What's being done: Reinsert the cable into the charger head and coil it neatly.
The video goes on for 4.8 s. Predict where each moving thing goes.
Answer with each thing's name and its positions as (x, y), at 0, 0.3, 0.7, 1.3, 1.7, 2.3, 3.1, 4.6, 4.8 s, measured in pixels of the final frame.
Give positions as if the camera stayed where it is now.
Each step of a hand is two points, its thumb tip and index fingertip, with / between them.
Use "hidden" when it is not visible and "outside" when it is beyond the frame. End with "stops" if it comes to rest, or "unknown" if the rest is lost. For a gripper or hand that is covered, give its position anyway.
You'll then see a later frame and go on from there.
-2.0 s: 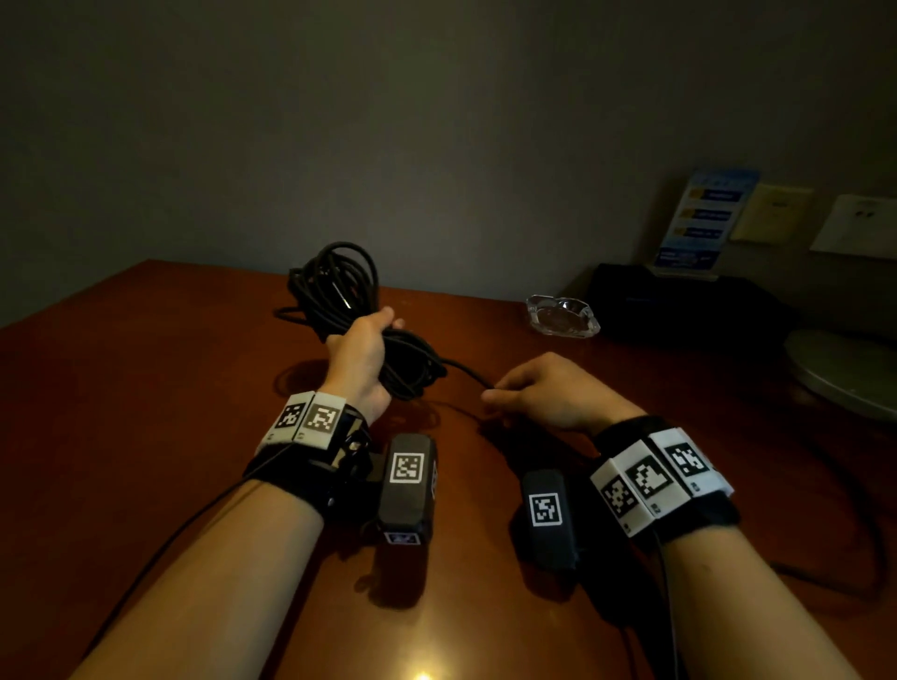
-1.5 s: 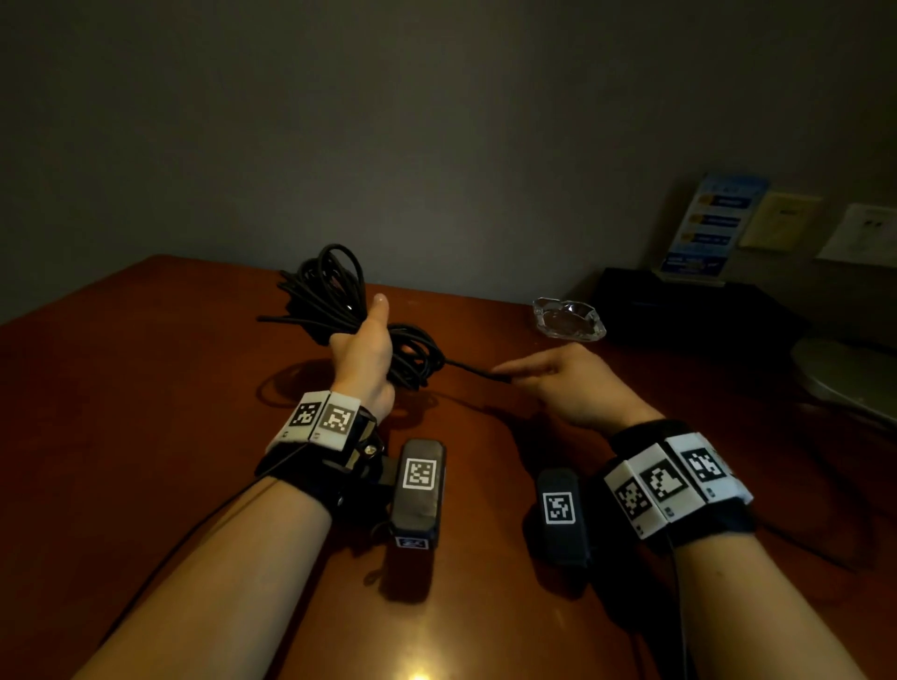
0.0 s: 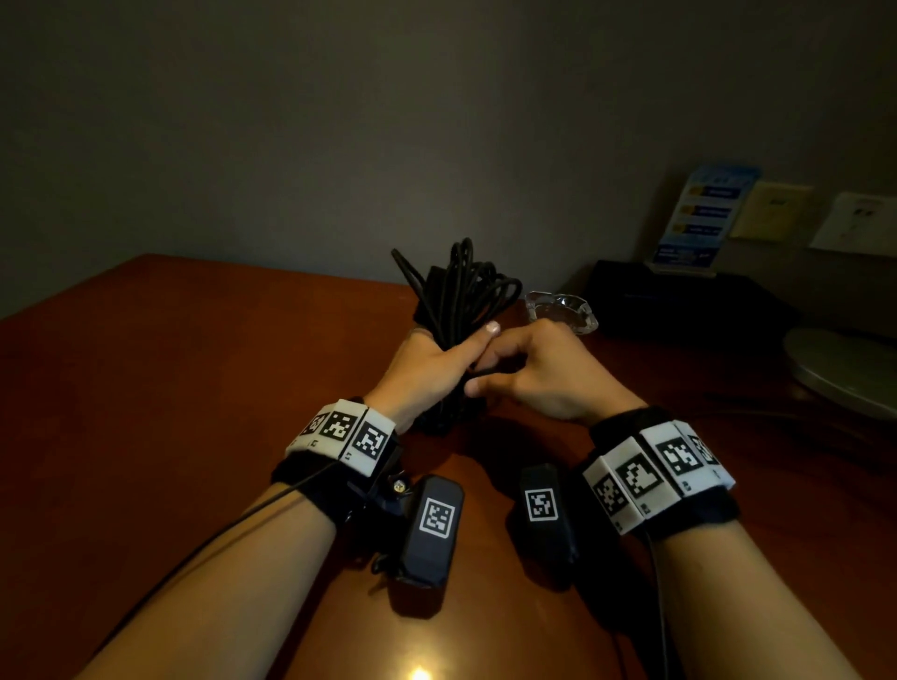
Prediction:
black coiled charging cable: (455, 322) (381, 309) (380, 309) (453, 329) (451, 330) (475, 342) (471, 327) (457, 319) (410, 305)
left hand: (492, 323)/(486, 338) (401, 327)/(401, 322) (402, 325)/(390, 315) (498, 346)/(495, 316) (475, 363)/(480, 347) (464, 385)/(466, 375) (490, 370)/(492, 354) (488, 331)/(500, 342) (451, 307)/(455, 320)
right hand: (463, 389)/(472, 382) (472, 394)/(482, 377) (498, 346)/(486, 342) (490, 323)/(495, 328) (475, 328)/(488, 328) (535, 284)/(520, 283) (540, 288)/(523, 296) (490, 371)/(459, 357) (485, 359)/(479, 375)

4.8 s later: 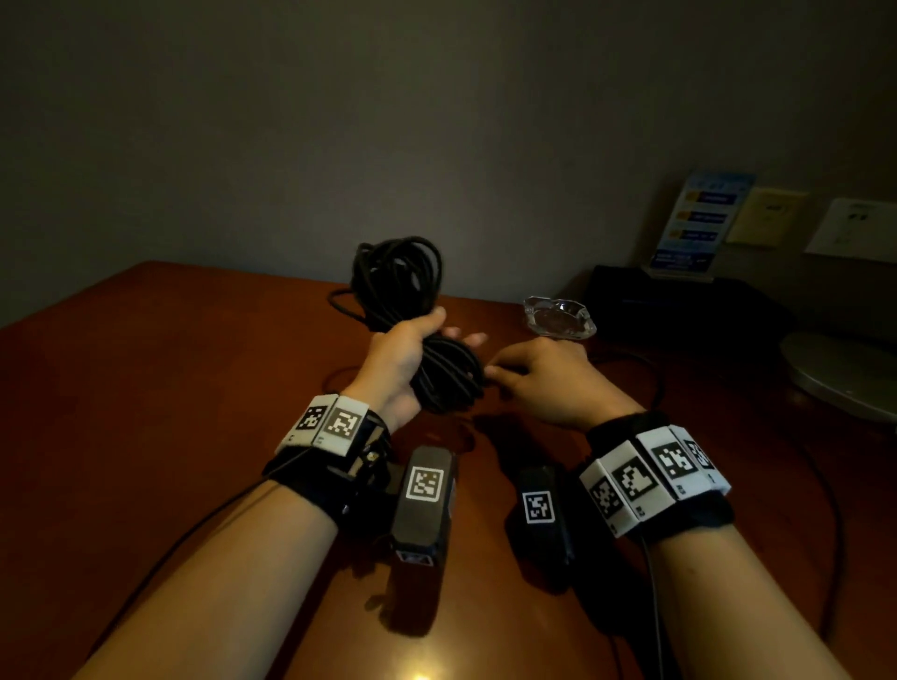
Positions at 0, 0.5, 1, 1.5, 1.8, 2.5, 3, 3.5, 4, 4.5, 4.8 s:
black coiled charging cable: (409, 311) (339, 308) (332, 304) (412, 312) (452, 325) (437, 328) (387, 319) (417, 322) (453, 330) (475, 343) (463, 331)
left hand: (450, 313)/(454, 326) (369, 299)/(340, 319) (360, 289)/(338, 307) (451, 302)/(419, 309) (495, 328)/(484, 316) (469, 334)/(462, 323) (416, 329)/(397, 328) (436, 352)/(429, 337) (449, 366)/(463, 365) (469, 376)/(460, 370) (470, 363)/(482, 361)
right hand: (484, 365)/(478, 381) (498, 373)/(490, 368) (506, 354)/(490, 351) (473, 417)/(472, 415) (465, 401)/(488, 380) (474, 364)/(485, 337) (504, 315)/(509, 319) (538, 284)/(526, 279) (549, 269)/(537, 270) (554, 259)/(542, 269) (526, 295)/(507, 288)

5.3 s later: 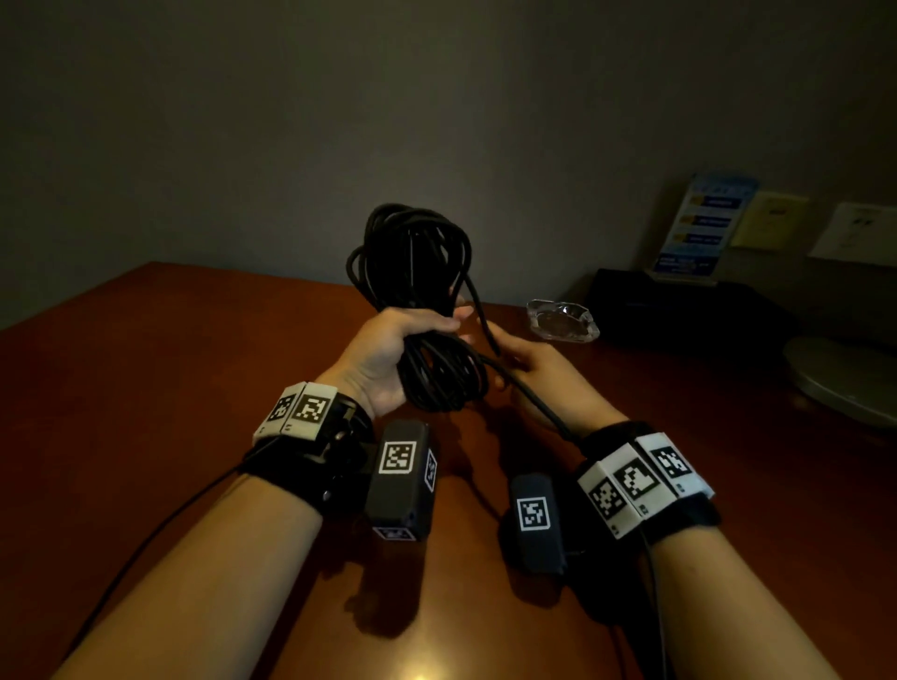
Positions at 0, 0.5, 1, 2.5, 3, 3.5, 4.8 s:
black coiled charging cable: (423, 300) (447, 321) (373, 297) (485, 365) (483, 374) (425, 315) (404, 317)
left hand: (458, 327)/(467, 322) (477, 353)/(495, 345) (412, 318)/(434, 314) (481, 428)/(499, 414) (485, 432)/(496, 425) (459, 335)/(454, 343) (437, 313)/(418, 314)
right hand: (495, 376)/(466, 312) (480, 375)/(460, 360) (520, 369)/(532, 353) (499, 381)/(503, 266) (501, 328)/(522, 308) (485, 369)/(470, 361) (511, 354)/(498, 359)

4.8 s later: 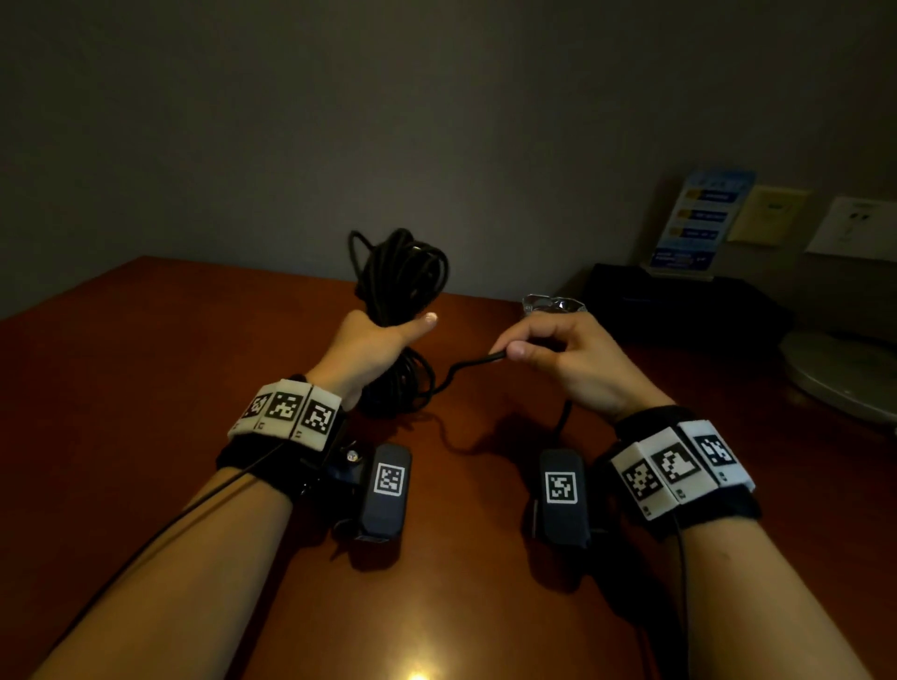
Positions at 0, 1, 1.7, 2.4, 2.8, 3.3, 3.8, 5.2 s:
black coiled charging cable: (397, 311) (459, 338) (462, 380) (505, 375) (482, 312) (454, 306) (475, 299) (488, 328)
left hand: (430, 307)/(412, 309) (441, 366)/(444, 356) (426, 375)/(445, 365) (472, 369)/(493, 372) (487, 352)/(478, 340) (447, 341)/(440, 334) (443, 333)/(427, 311) (512, 400)/(520, 397)
right hand: (505, 348)/(492, 353) (482, 333)/(478, 321) (494, 324)/(483, 326) (529, 344)/(517, 330) (509, 346)/(496, 349) (464, 343)/(461, 359) (429, 312)/(429, 325) (493, 347)/(490, 360)

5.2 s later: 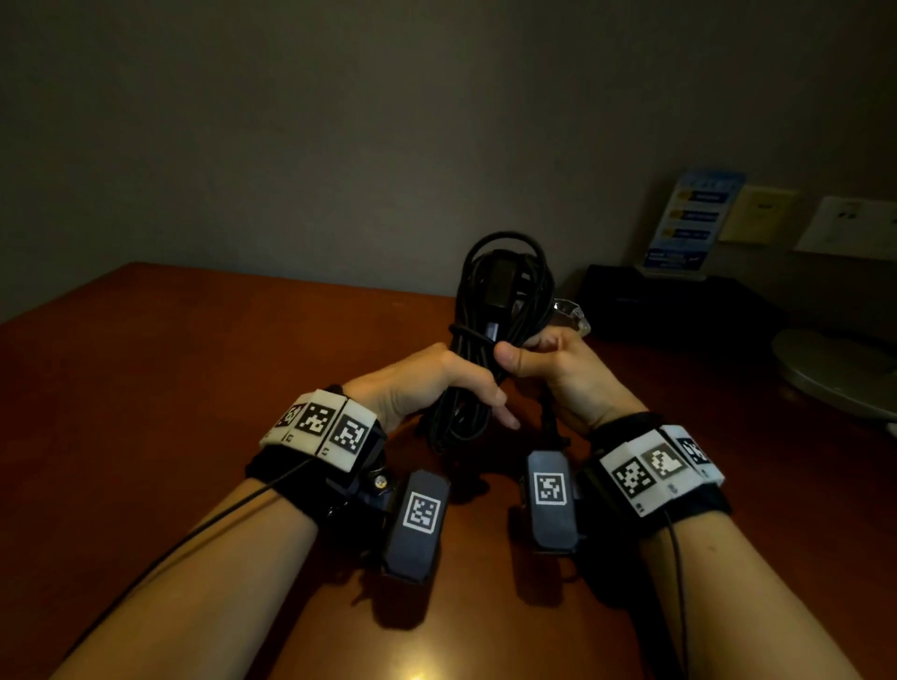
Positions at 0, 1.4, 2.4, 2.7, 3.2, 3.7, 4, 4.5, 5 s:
black coiled charging cable: (485, 331) (492, 303) (474, 323) (471, 317) (468, 318) (436, 305) (437, 308) (463, 294) (485, 283)
left hand: (511, 403)/(518, 400) (466, 352)/(452, 329) (480, 384)/(500, 377) (477, 372)/(475, 361) (463, 370)/(466, 347) (463, 341)/(463, 342) (453, 347)/(469, 339) (490, 321)/(470, 304) (487, 313)/(489, 290)
right hand: (491, 350)/(488, 363) (454, 301)/(456, 316) (468, 335)/(466, 361) (473, 324)/(476, 365) (466, 329)/(483, 364) (519, 333)/(482, 312) (474, 339)/(466, 318) (485, 327)/(488, 325) (481, 324)/(483, 292)

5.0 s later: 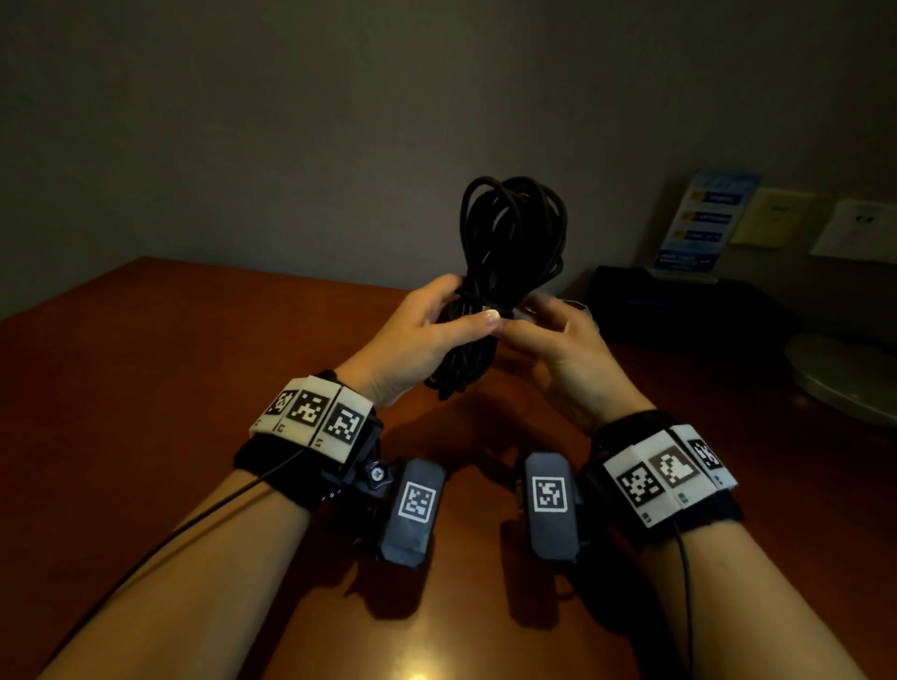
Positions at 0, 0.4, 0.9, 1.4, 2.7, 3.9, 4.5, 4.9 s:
black coiled charging cable: (493, 283) (486, 279) (468, 283) (472, 291) (494, 283) (486, 292) (481, 315) (486, 329)
left hand: (495, 314)/(497, 290) (493, 308)/(491, 280) (480, 298)/(479, 304) (486, 305)/(479, 307) (522, 309)/(498, 302) (493, 291)/(485, 305) (495, 334)/(509, 345) (487, 359)/(487, 349)
right hand: (489, 324)/(491, 292) (489, 320)/(490, 292) (479, 317)/(500, 289) (467, 331)/(469, 292) (514, 309)/(510, 302) (505, 314)/(513, 316) (493, 329)/(501, 317) (530, 335)/(541, 317)

